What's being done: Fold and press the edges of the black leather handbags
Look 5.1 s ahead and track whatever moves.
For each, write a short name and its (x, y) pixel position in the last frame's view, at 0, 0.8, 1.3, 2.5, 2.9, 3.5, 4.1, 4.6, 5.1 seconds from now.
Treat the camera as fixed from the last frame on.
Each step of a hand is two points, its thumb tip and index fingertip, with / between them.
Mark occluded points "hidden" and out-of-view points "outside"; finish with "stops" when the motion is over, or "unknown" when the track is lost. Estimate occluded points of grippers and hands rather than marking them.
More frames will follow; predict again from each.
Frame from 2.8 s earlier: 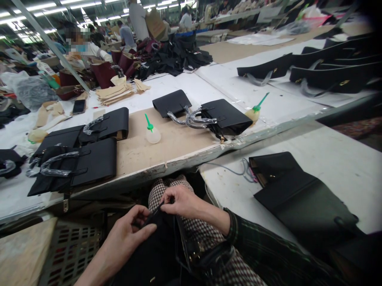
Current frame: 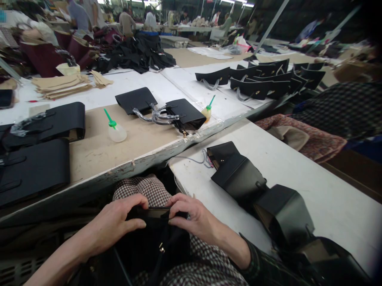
black leather handbag: (152, 245) (151, 243) (154, 239) (153, 241) (153, 241) (149, 244) (150, 248) (147, 253) (152, 247)
left hand: (144, 222)/(145, 213) (142, 213)/(135, 220) (141, 208)/(134, 215) (137, 210)/(132, 218) (137, 211)/(131, 218) (137, 210)/(132, 219) (137, 213)/(129, 218) (124, 224)/(127, 213) (134, 226)/(136, 228)
right hand: (171, 223)/(171, 222) (168, 218)/(167, 220) (166, 213)/(164, 211) (166, 213)/(162, 198) (167, 213)/(163, 203) (166, 209)/(162, 204) (164, 215)/(162, 220) (146, 220)/(157, 222) (158, 214)/(138, 210)

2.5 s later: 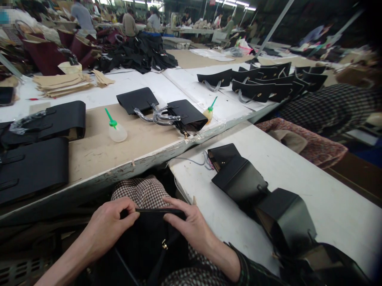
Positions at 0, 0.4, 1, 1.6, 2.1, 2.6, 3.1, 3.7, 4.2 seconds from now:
black leather handbag: (152, 246) (152, 246) (148, 249) (149, 253) (146, 259) (151, 252) (152, 257) (157, 257) (158, 256)
left hand: (137, 212)/(131, 221) (137, 213)/(130, 221) (136, 212)/(130, 222) (136, 216)/(128, 221) (122, 227)/(125, 216) (133, 230)/(135, 232) (130, 223)/(127, 223) (131, 221)/(131, 225) (136, 220)/(124, 223)
right hand: (166, 217)/(162, 200) (167, 217)/(163, 206) (166, 213)/(162, 207) (164, 218)/(162, 224) (145, 224)/(157, 226) (158, 218)/(138, 212) (141, 221)/(135, 220) (143, 219)/(137, 220) (143, 222)/(138, 223)

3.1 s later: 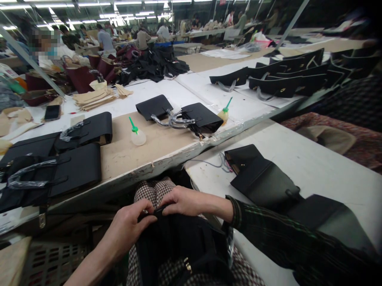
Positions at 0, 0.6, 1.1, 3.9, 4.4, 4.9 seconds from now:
black leather handbag: (176, 248) (180, 248) (181, 248) (161, 243) (160, 265) (134, 284)
left hand: (155, 216)/(152, 216) (155, 215)/(155, 218) (160, 214)/(150, 215) (135, 259)/(128, 239) (137, 280)/(131, 267) outside/(113, 274)

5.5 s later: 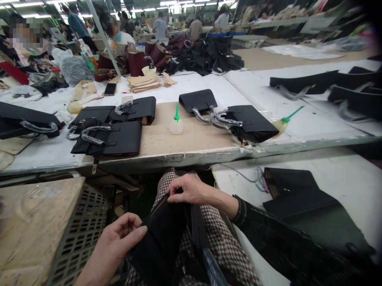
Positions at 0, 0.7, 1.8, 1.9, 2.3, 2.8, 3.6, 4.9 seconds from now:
black leather handbag: (164, 238) (168, 239) (178, 229) (178, 228) (178, 223) (180, 216) (185, 215) (223, 236)
left hand: (147, 225)/(141, 230) (159, 209)/(154, 215) (172, 202)/(164, 208) (173, 201)/(165, 209) (174, 200)/(166, 206) (186, 191)/(182, 196) (190, 188)/(182, 192) (207, 207)/(203, 211)
right hand: (170, 201)/(172, 199) (169, 199)/(171, 198) (192, 198)/(193, 197) (192, 196)/(194, 195) (194, 190)/(196, 192) (196, 188)/(198, 190) (217, 211)/(210, 181) (245, 228)/(233, 223)

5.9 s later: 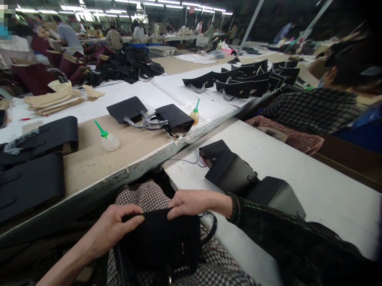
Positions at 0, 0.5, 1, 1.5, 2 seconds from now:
black leather handbag: (160, 241) (167, 235) (162, 239) (164, 245) (161, 250)
left hand: (144, 218)/(144, 223) (150, 209)/(149, 213) (144, 219)/(146, 215) (144, 216)/(146, 220) (131, 222)/(124, 231)
right hand: (169, 220)/(176, 223) (192, 221)/(180, 216) (166, 216)/(168, 220) (151, 220)/(154, 222) (141, 226)/(148, 223)

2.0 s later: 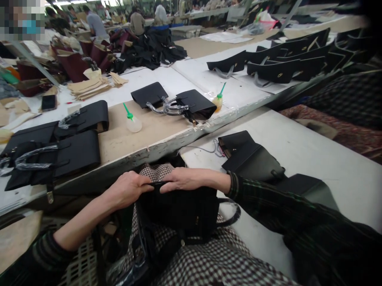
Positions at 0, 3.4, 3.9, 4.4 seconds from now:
black leather handbag: (248, 159) (256, 149) (278, 141) (236, 123)
right hand: (162, 191)/(167, 192) (236, 142)/(238, 136) (277, 114)/(279, 104) (323, 81)/(320, 76)

